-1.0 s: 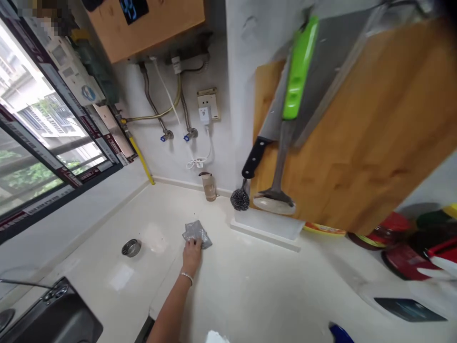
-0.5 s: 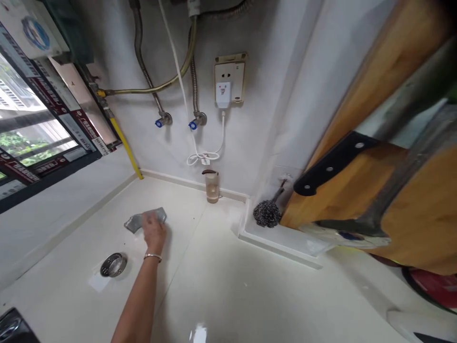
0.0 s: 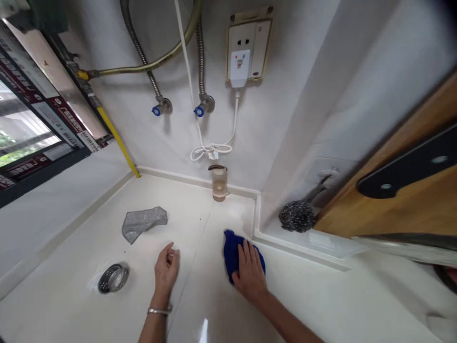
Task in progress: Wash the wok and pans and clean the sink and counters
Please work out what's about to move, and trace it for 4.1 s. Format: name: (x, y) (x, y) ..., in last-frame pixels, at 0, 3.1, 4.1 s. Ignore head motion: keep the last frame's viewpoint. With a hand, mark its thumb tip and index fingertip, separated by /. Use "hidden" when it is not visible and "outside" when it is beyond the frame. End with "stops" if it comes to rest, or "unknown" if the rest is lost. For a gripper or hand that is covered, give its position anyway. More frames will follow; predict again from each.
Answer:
blue cloth: (239, 255) outside hidden
left hand: (176, 252)/(171, 245) outside unknown
right hand: (238, 273)/(239, 246) outside unknown

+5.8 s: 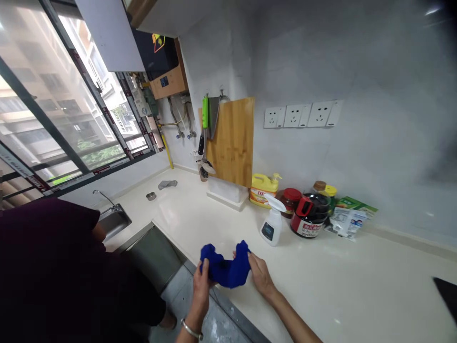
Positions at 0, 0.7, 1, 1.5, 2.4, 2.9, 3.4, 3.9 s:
blue cloth: (226, 269) (216, 251) (215, 255) (217, 259) (219, 253) (219, 242) (221, 244) (331, 297)
left hand: (209, 259)/(210, 257) (208, 241)/(211, 238) (208, 236)/(215, 239) unknown
right hand: (248, 252)/(238, 258) (248, 249)/(245, 258) (228, 263)/(219, 254) (233, 234)/(226, 234) (234, 219)/(230, 215) (241, 230)/(239, 227) (209, 251)/(210, 239) (336, 294)/(335, 293)

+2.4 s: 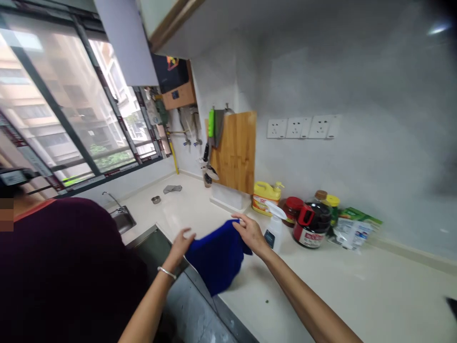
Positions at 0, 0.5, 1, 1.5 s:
blue cloth: (218, 255) (218, 246) (220, 249) (328, 306)
left hand: (196, 234)/(191, 229) (202, 225)/(199, 224) (208, 242)/(207, 243) (222, 242)/(224, 241)
right hand: (232, 222)/(229, 218) (240, 234)/(239, 232) (208, 255)/(210, 243) (333, 303)/(334, 303)

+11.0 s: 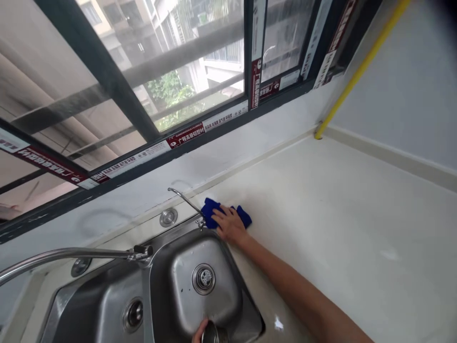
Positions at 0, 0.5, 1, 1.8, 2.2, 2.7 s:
blue cloth: (224, 214) (328, 339) outside (266, 278) (251, 291) (251, 291)
metal sink strainer basket: hidden hidden outside outside (173, 292) (146, 321)
right hand: (218, 228)/(212, 219) outside/(325, 314) (355, 317)/(357, 294) (259, 271)/(254, 256) (203, 222)/(204, 212) (142, 288)/(144, 295)

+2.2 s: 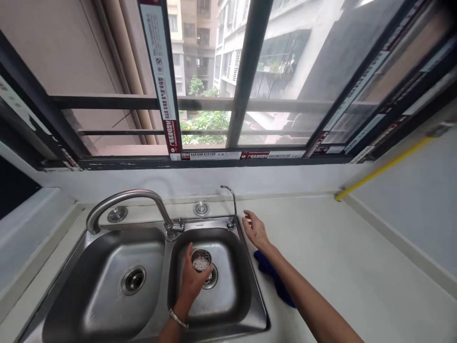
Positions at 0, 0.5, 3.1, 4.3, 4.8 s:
metal sink strainer basket: (201, 261) (181, 272) (163, 270) hidden (166, 286)
curved steel faucet: (129, 194) (129, 194) (163, 224) (153, 212) (150, 223)
left hand: (208, 265)/(191, 244) (193, 280)/(172, 256) (185, 222)/(182, 226) (176, 233)/(180, 232) (155, 275)/(163, 270)
right hand: (244, 217)/(243, 211) (189, 245)/(183, 252) (171, 257)/(159, 260) unknown

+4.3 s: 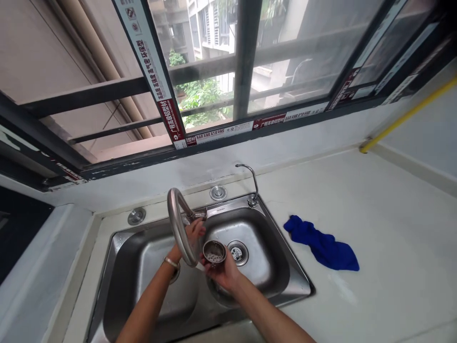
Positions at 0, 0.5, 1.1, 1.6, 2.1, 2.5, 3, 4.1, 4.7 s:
metal sink strainer basket: hidden (204, 275) (204, 280) (203, 277) (220, 280) (218, 282) (208, 274) hidden (204, 282)
curved steel faucet: (175, 210) (177, 223) stops
left hand: (202, 224)/(205, 221) (192, 268)/(197, 260) (197, 277)/(197, 263) (215, 288)/(200, 265) (226, 297)/(212, 257) (225, 298)/(216, 263) (216, 285)/(202, 262) unknown

